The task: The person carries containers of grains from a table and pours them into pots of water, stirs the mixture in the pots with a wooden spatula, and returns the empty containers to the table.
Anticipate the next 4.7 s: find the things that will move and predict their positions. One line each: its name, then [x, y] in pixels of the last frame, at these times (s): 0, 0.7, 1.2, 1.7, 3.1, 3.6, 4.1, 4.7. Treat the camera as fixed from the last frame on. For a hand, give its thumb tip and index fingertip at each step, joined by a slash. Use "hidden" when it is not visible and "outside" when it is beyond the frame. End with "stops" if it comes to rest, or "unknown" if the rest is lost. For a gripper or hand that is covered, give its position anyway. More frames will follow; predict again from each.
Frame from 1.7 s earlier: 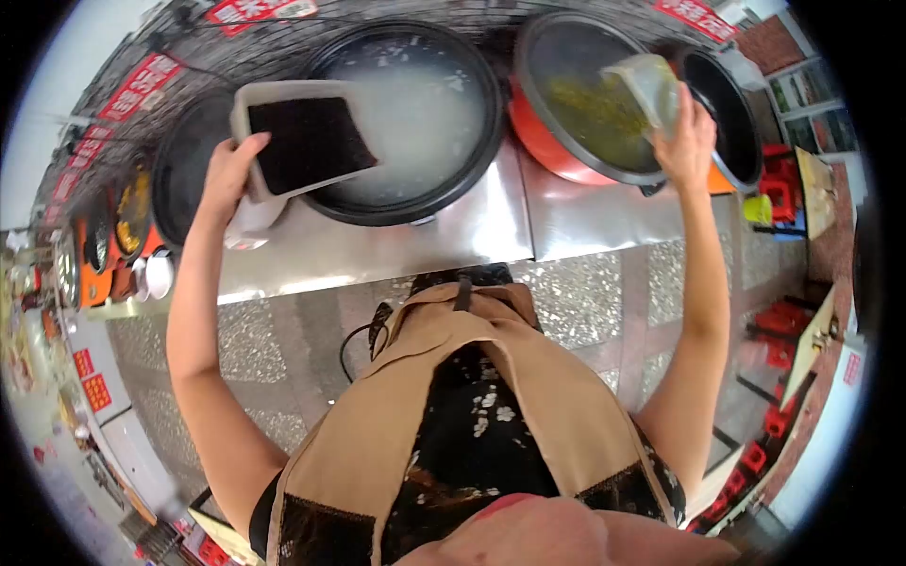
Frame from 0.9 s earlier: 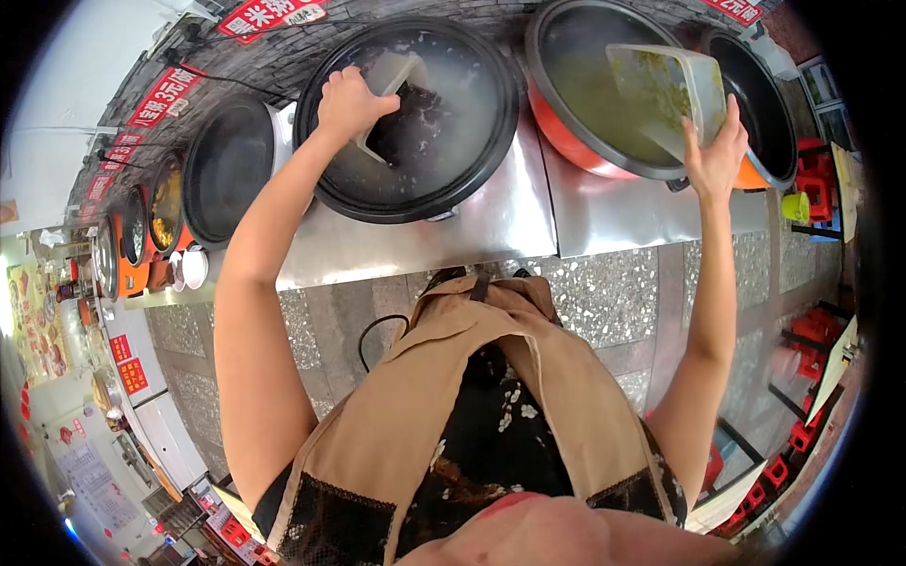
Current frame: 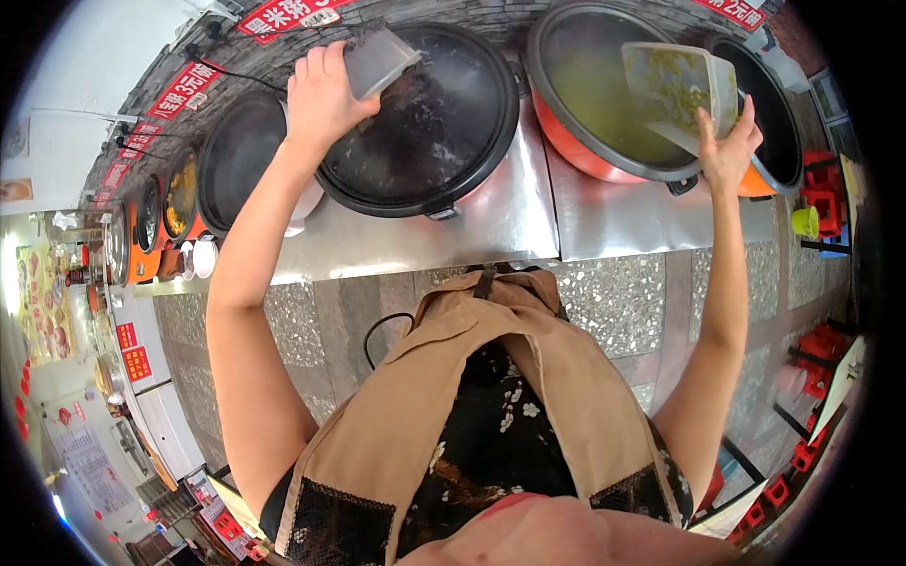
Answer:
clear plastic container for black rice: [374, 68] [356, 96] [382, 104] [357, 87] [327, 86] [341, 93] [337, 96] [322, 108]
clear plastic container for mung beans, with white sticker: [681, 93] [669, 93] [683, 99] [680, 94] [678, 106] [676, 71] [694, 70] [696, 103]
left hand: [367, 94]/[342, 42] [334, 89]/[298, 84] [320, 135]/[344, 134] [301, 115]/[310, 124] [276, 103]/[248, 107] [294, 109]/[265, 110] [294, 114]/[260, 112] [273, 130]/[244, 127]
right hand: [701, 110]/[747, 96] [693, 106]/[729, 96] [723, 112]/[748, 123] [708, 111]/[740, 114] [738, 130]/[714, 131] [685, 70]/[716, 58] [699, 91]/[729, 67] [737, 145]/[741, 144]

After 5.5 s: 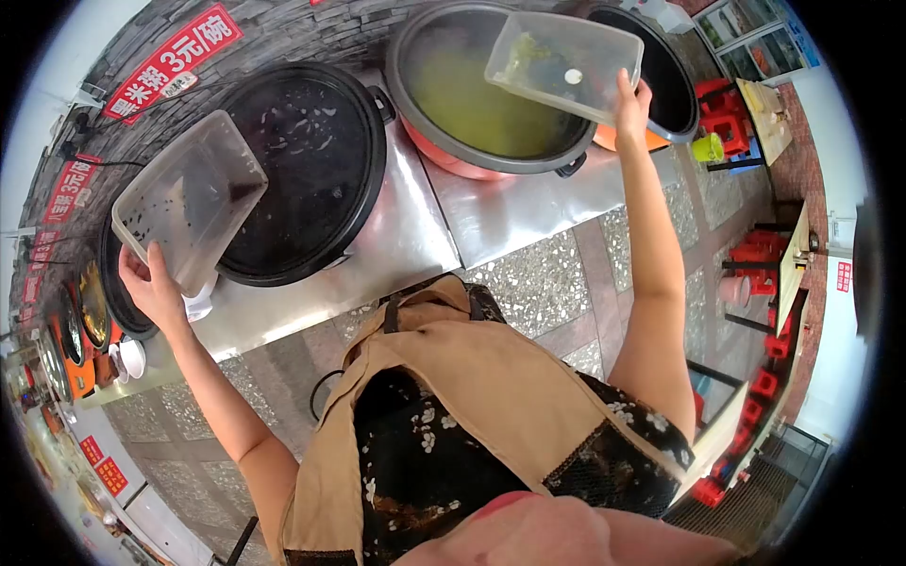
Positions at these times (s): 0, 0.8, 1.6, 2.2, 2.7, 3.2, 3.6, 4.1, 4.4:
clear plastic container for black rice: [190, 200] [192, 203] [188, 211] [184, 228] [187, 218] [193, 213] [186, 229] [214, 203] [228, 198]
clear plastic container for mung beans, with white sticker: [563, 67] [619, 60] [533, 58] [543, 31] [567, 30] [560, 28] [557, 24] [589, 28] [619, 42]
left hand: [151, 243]/[131, 244] [153, 251]/[134, 248] [154, 263]/[129, 259] [153, 285]/[127, 281] [150, 274]/[128, 270] [159, 265]/[132, 263] [170, 261]/[132, 263] [194, 226]/[159, 230] [179, 241]/[215, 234]
right hand: [619, 70]/[630, 76] [660, 97]/[681, 93] [556, 84]/[597, 62] [595, 70]/[607, 65] [621, 67]/[639, 61] [590, 62]/[628, 30] [586, 77]/[623, 38] [604, 78]/[666, 64] [656, 89]/[698, 100]

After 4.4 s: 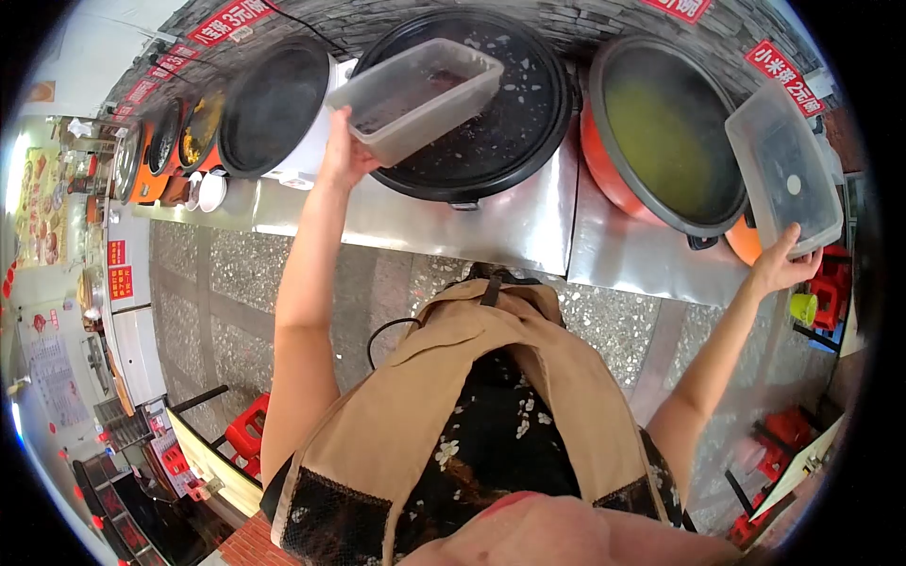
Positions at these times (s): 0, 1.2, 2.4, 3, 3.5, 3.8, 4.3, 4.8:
clear plastic container for black rice: [416, 98] [387, 72] [383, 55] [423, 52] [426, 61] [410, 60] [381, 52] [393, 79]
clear plastic container for mung beans, with white sticker: [783, 168] [761, 167] [753, 166] [757, 256] [706, 425] [673, 470] [680, 459] [675, 428]
left hand: [350, 104]/[379, 122] [312, 76]/[329, 88] [354, 34]/[318, 29] [416, 36]/[384, 19] [431, 37]/[401, 42] [413, 48]/[381, 25] [379, 57]/outside [383, 79]/[354, 22]
right hand: [793, 220]/[815, 247] [786, 232]/[792, 235] [778, 236]/[788, 240] [759, 343]/[766, 348] [669, 501]/[673, 497] [632, 533]/[639, 529] [640, 527]/[646, 522] [642, 500]/[647, 494]

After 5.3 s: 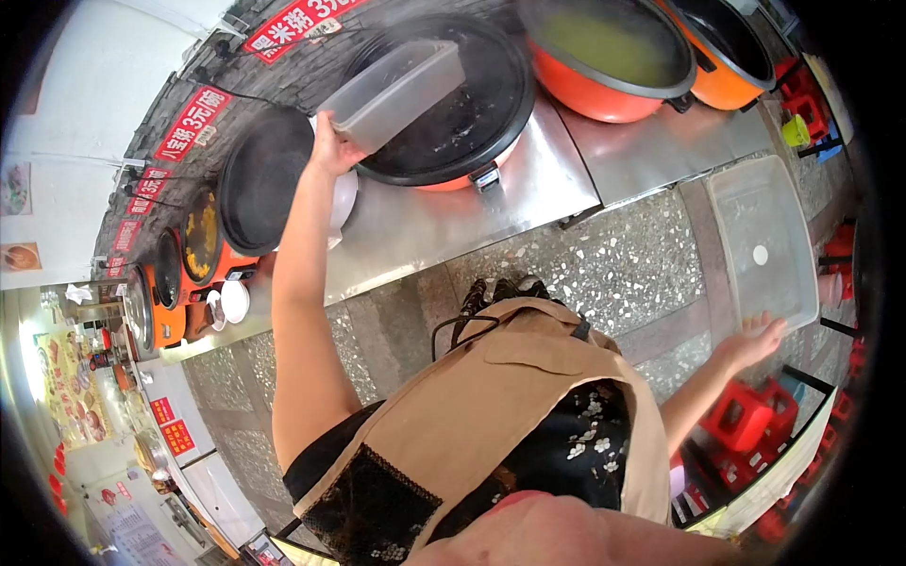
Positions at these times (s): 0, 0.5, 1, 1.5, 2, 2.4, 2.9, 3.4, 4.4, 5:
clear plastic container for black rice: [391, 95] [377, 82] [378, 61] [398, 56] [381, 61] [376, 77] [357, 82] [354, 82] [354, 87] [377, 90]
clear plastic container for mung beans, with white sticker: [762, 245] [754, 232] [757, 267] [763, 320] [691, 166] [530, 22] [513, 18] [516, 18] [527, 37] [573, 54]
left hand: [331, 107]/[358, 118] [325, 82]/[311, 92] [373, 57]/[318, 34] [400, 55]/[356, 16] [358, 68]/[302, 31] [335, 93]/[289, 69] [306, 102]/[274, 81] [285, 111]/[285, 95] [290, 112]/[288, 99] [336, 89]/[301, 68]

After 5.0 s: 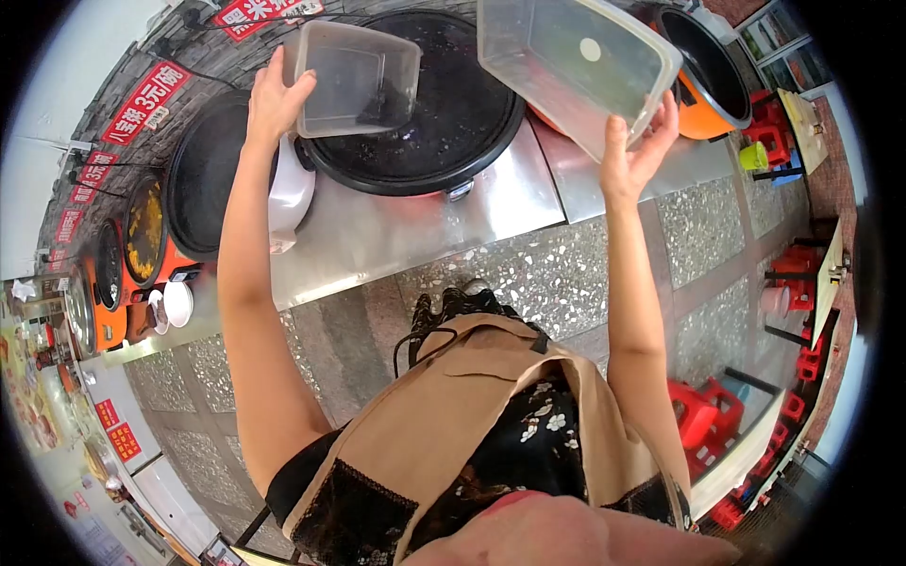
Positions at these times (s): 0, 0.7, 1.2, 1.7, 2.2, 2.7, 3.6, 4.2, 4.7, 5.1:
clear plastic container for black rice: [354, 79] [382, 52] [391, 42] [546, 29] [752, 194] [759, 395] [743, 483] [717, 484] [694, 496] hidden
clear plastic container for mung beans, with white sticker: [576, 68] [644, 105] [685, 172] [702, 363] [681, 452] [680, 497] [689, 475] [696, 475] [696, 475] hidden
left hand: [311, 73]/[276, 47] [374, 49]/outside [371, 49]/outside [546, 72]/outside [756, 195]/[746, 167] [764, 381]/[755, 379] [750, 472]/[741, 470] [719, 479]/[714, 473] [669, 489]/[664, 483] [539, 554]/[538, 546]
right hand: [609, 114]/[667, 96] [681, 168]/[721, 164] [699, 240]/[738, 245] [709, 404]/[716, 426] [689, 461]/[686, 453] [704, 483]/[697, 485] [718, 474]/[716, 472] [678, 478]/[678, 474] [613, 487]/[617, 485] [471, 523]/[475, 523]

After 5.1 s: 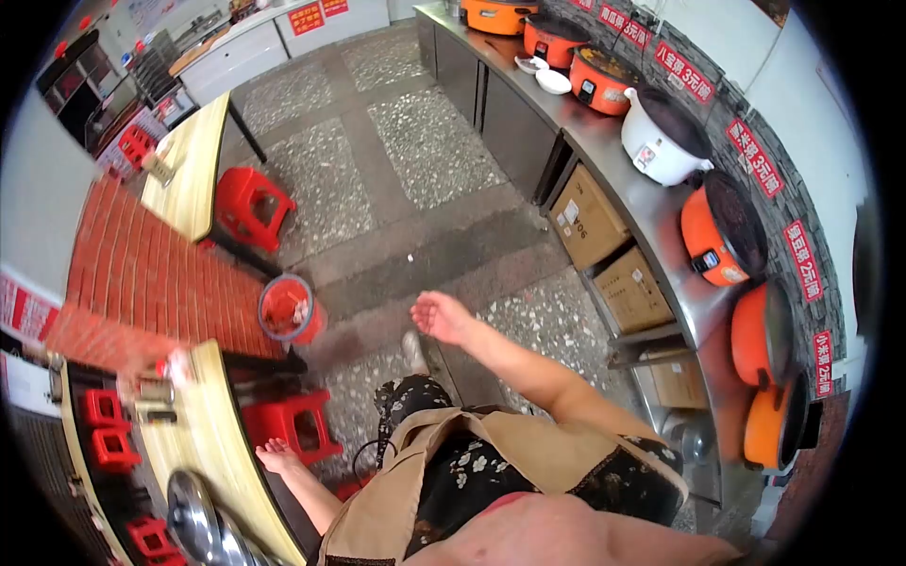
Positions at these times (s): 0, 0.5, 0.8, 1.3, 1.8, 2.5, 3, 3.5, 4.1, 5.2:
wooden spatula: [512, 58] [512, 58] [512, 58] [495, 56] [529, 65] [720, 208] [730, 243] [704, 239] [705, 219] [712, 243]
left hand: [255, 445]/[263, 442] [353, 112]/[356, 112] [379, 94]/[376, 96] [402, 71]/[398, 77] [482, 39]/[484, 34] [611, 173]/[613, 180] [649, 176]/[650, 181] [667, 177]/[668, 179] [670, 186]/[670, 189] [679, 184]/[680, 186]
right hand: [425, 296]/[422, 304] [480, 112]/[476, 116] [484, 54]/[480, 58] [496, 38]/[493, 39] [525, 39]/[520, 42] [699, 189]/[707, 197] [752, 226]/[747, 222] [727, 229]/[723, 220] [720, 213]/[720, 209] [734, 232]/[729, 231]

